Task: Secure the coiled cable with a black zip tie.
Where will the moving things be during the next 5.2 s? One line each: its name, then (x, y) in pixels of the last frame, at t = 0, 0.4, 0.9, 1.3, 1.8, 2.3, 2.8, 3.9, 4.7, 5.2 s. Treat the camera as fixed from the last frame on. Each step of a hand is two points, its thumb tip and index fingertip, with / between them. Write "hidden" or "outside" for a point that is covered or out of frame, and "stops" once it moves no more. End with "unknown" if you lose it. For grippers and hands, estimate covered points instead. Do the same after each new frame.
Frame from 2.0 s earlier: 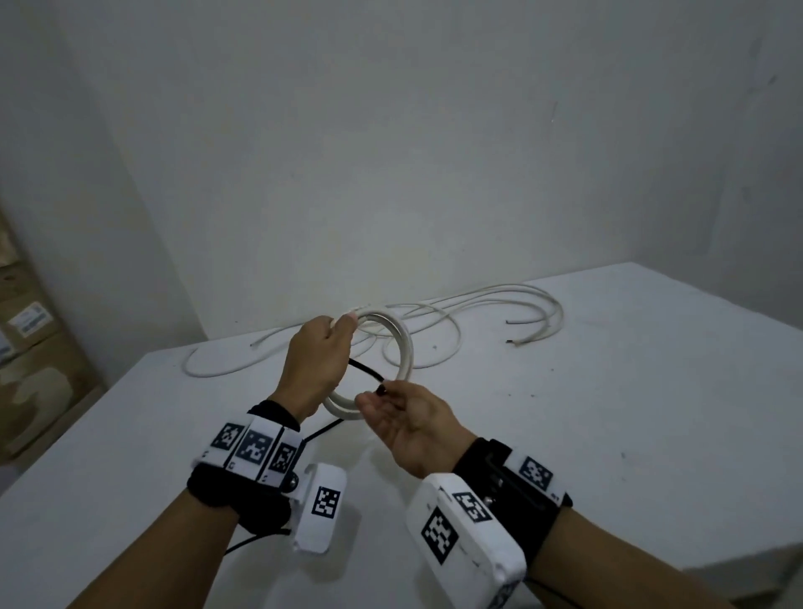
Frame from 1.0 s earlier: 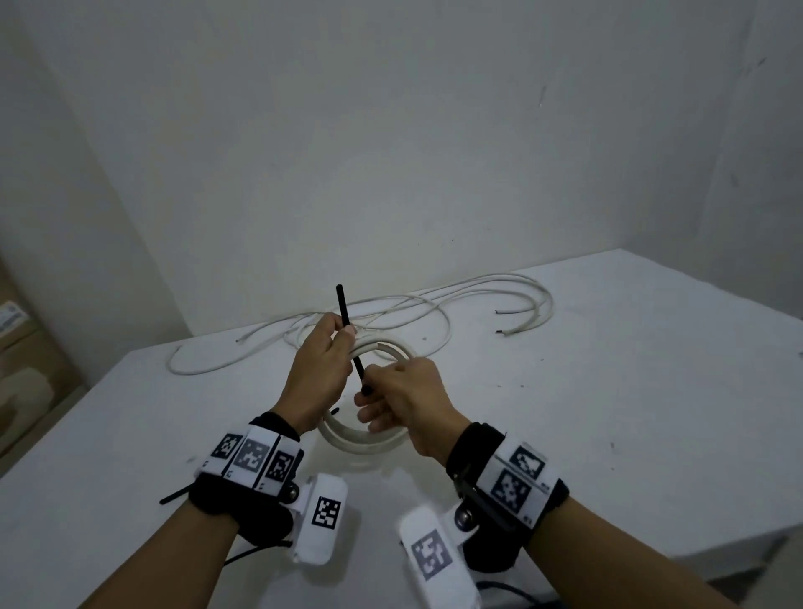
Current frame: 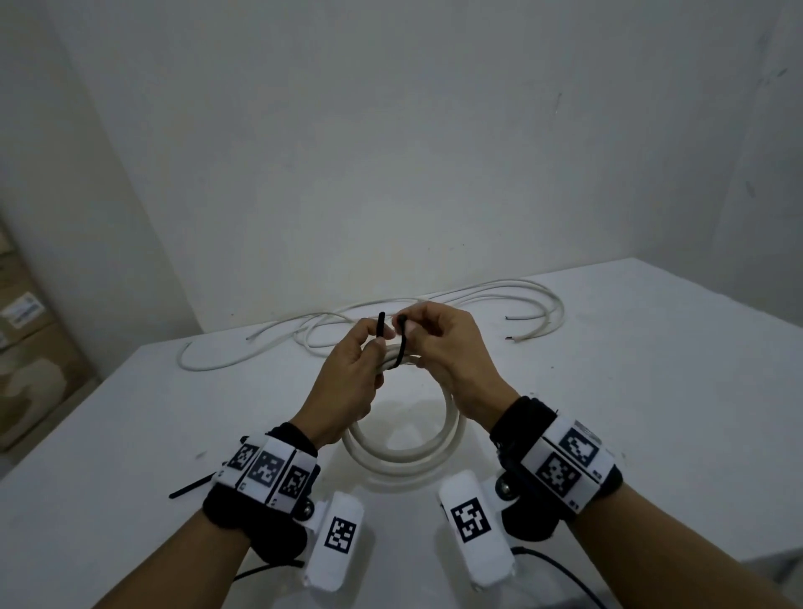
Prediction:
coiled white cable: (401, 412) (399, 418) (390, 421) (397, 420) (395, 420) (400, 426) (403, 429) (428, 425) (457, 444) (431, 416)
black zip tie: (398, 355) (403, 349) (401, 357) (413, 346) (416, 348) (418, 359) (411, 367) (417, 344) (445, 345) (403, 313)
left hand: (377, 336)/(396, 339) (386, 340)/(403, 346) (387, 339)/(400, 348) (397, 337)/(405, 354) (397, 340)/(409, 351) (398, 345)/(407, 359) (403, 339)/(413, 358) (402, 340)/(399, 356) (451, 341)/(446, 371) (408, 317)/(422, 342)
right hand: (404, 325)/(390, 328) (411, 322)/(400, 317) (408, 340)/(396, 340) (419, 319)/(408, 318) (425, 321)/(412, 321) (426, 328)/(412, 334) (410, 339)/(402, 337) (410, 294)/(405, 302) (437, 302)/(434, 308) (405, 328)/(417, 332)

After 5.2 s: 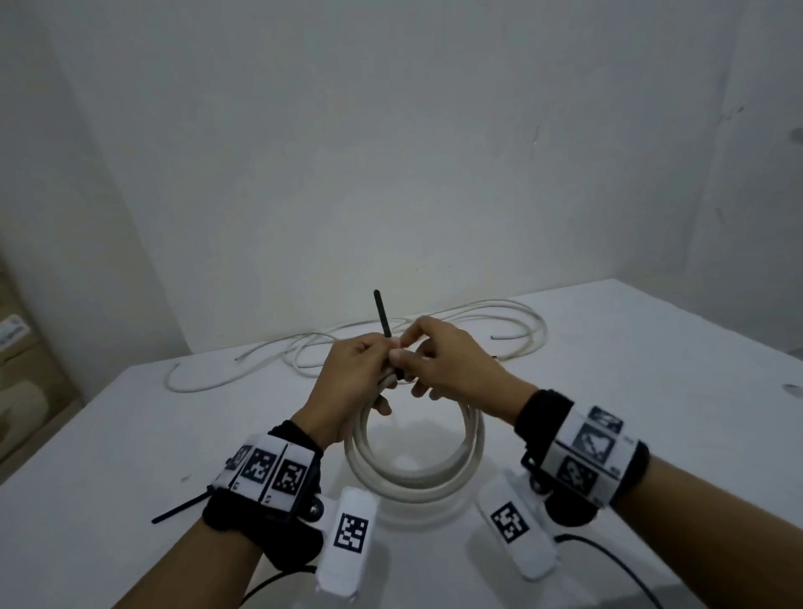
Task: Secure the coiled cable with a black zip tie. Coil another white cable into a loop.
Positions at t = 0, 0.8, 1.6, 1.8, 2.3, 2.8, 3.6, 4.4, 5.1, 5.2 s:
coiled white cable: (414, 434) (415, 440) (424, 430) (446, 432) (446, 438) stops
black zip tie: (388, 334) (370, 347) (380, 366) (415, 378) (410, 393) stops
thin white cable: (382, 332) (382, 332) (382, 332) (382, 332) (382, 332) (382, 332) (363, 272) (409, 246) (436, 147) (425, 173)
left hand: (392, 339)/(406, 362) (379, 340)/(385, 365) (386, 350)/(385, 382) (421, 403)/(405, 399) (409, 445)/(401, 438) (366, 355)/(370, 359) (347, 315)/(340, 311) (402, 231)/(386, 255) (364, 260)/(355, 283) (370, 244)/(360, 259)
right hand: (389, 349)/(401, 353) (377, 349)/(400, 363) (449, 405)/(419, 365) (473, 410)/(446, 378) (477, 424)/(479, 413) (457, 354)/(440, 350) (417, 190)/(412, 195) (428, 228)/(432, 189) (526, 109)/(521, 131) (511, 143)/(510, 159)

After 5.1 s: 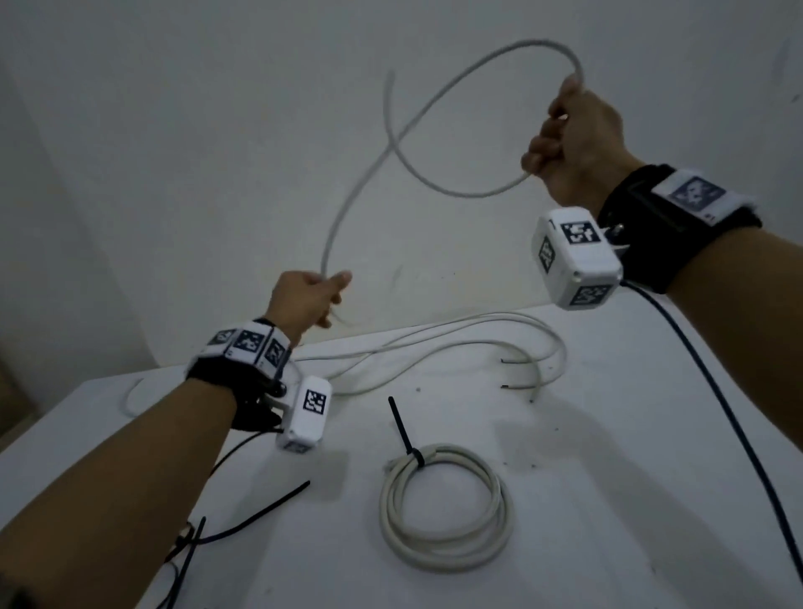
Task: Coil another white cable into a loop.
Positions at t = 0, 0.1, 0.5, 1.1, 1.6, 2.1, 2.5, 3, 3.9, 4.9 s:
thin white cable: (454, 107) (431, 163) (445, 277) (444, 280) (420, 311) (348, 377) (345, 377) (351, 387) (341, 422) (296, 316)
left hand: (351, 272)/(340, 299) (358, 253)/(346, 271) (378, 270)/(386, 249) (345, 196)/(340, 206) (313, 248)/(343, 267) (288, 268)/(308, 302) (300, 281)/(327, 309) (308, 313)/(331, 333) (310, 349)/(330, 355) (216, 234)/(236, 262)
right hand: (564, 83)/(558, 111) (540, 128)/(540, 148) (487, 164)/(493, 198) (525, 279)/(550, 290) (484, 279)/(483, 308) (353, 417)/(368, 352) (299, 455)/(332, 451) (319, 387)/(333, 407) (353, 335)/(354, 350) (348, 374)/(302, 397)

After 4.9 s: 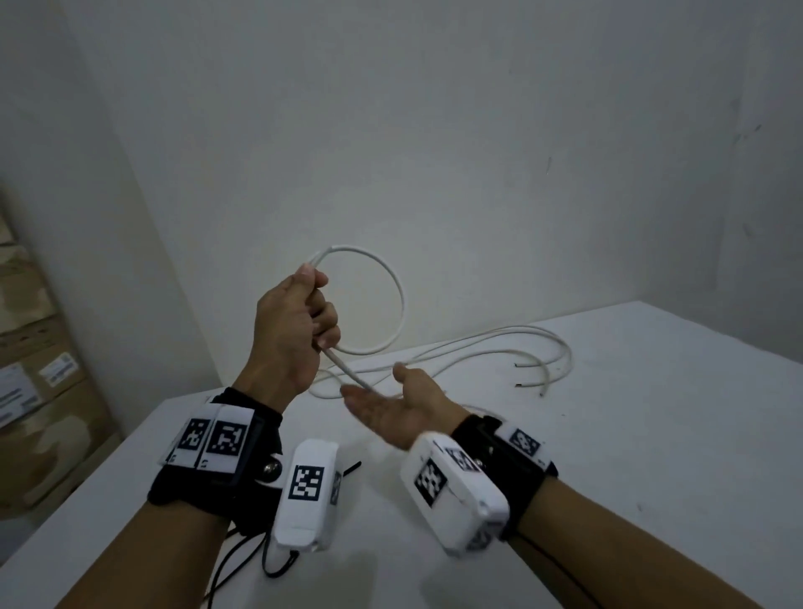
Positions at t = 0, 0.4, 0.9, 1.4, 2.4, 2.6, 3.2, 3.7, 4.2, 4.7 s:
thin white cable: (356, 320) (363, 357) (370, 356) (377, 386) (411, 434) (406, 433) (378, 381) (362, 368) (357, 378) (355, 387)
left hand: (308, 267)/(323, 283) (274, 295)/(289, 309) (297, 333)/(308, 347) (360, 371)/(375, 387) (374, 369)/(406, 391) (371, 369)/(396, 384) (336, 345)/(351, 349) (317, 343)/(334, 344) (315, 357)/(331, 362) (313, 361)/(328, 365)
right hand: (391, 364)/(358, 383) (396, 370)/(390, 352) (430, 374)/(425, 367) (421, 342)/(406, 357) (418, 359)/(416, 381) (416, 359)/(412, 379) (440, 331)/(445, 350) (405, 382)/(386, 395) (415, 364)/(395, 379) (407, 377)/(391, 397)

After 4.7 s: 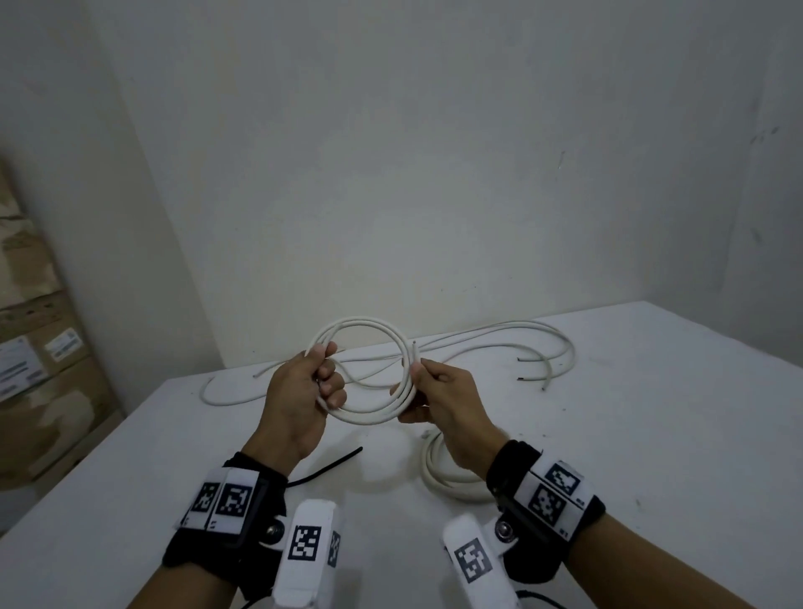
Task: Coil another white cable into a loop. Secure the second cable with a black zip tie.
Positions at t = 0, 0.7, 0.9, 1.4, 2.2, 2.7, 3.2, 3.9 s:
thin white cable: (361, 372) (379, 387) (387, 414) (383, 425) (337, 427) (326, 432) (304, 451) (229, 453)
left hand: (321, 344)/(336, 349) (350, 371)/(355, 378) (356, 366)/(342, 357) (373, 363)/(375, 381) (329, 366)/(342, 388) (297, 372)/(305, 398) (268, 385)/(282, 399) (221, 381)/(224, 413)
right hand: (414, 364)/(397, 383) (425, 352)/(415, 366) (408, 351)/(405, 374) (366, 353)/(374, 390) (328, 375)/(342, 397) (312, 383)/(319, 398) (302, 387)/(317, 411) (312, 466)/(312, 456)

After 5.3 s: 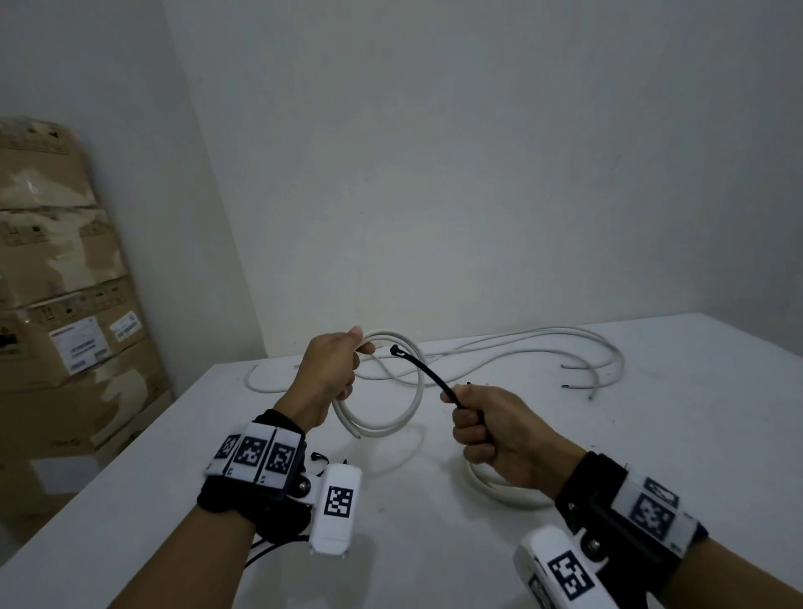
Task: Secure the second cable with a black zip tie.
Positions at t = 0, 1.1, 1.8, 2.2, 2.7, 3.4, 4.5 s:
thin white cable: (379, 384) (402, 413) (409, 429) (412, 427) (402, 431) (406, 438) (432, 452)
black zip tie: (442, 384) (408, 387) (412, 399) (427, 384) (416, 391) (415, 389) (432, 396)
left hand: (355, 325)/(374, 351) (387, 356)/(409, 361) (396, 367)/(408, 365) (406, 367)/(416, 365) (399, 371)/(410, 369) (401, 375)/(406, 382) (419, 390)/(433, 394)
right hand: (457, 391)/(450, 399) (411, 397)/(410, 403) (414, 405)/(406, 405) (439, 359)/(426, 381) (427, 386)/(420, 405) (426, 383)/(426, 406) (426, 354)/(431, 374)

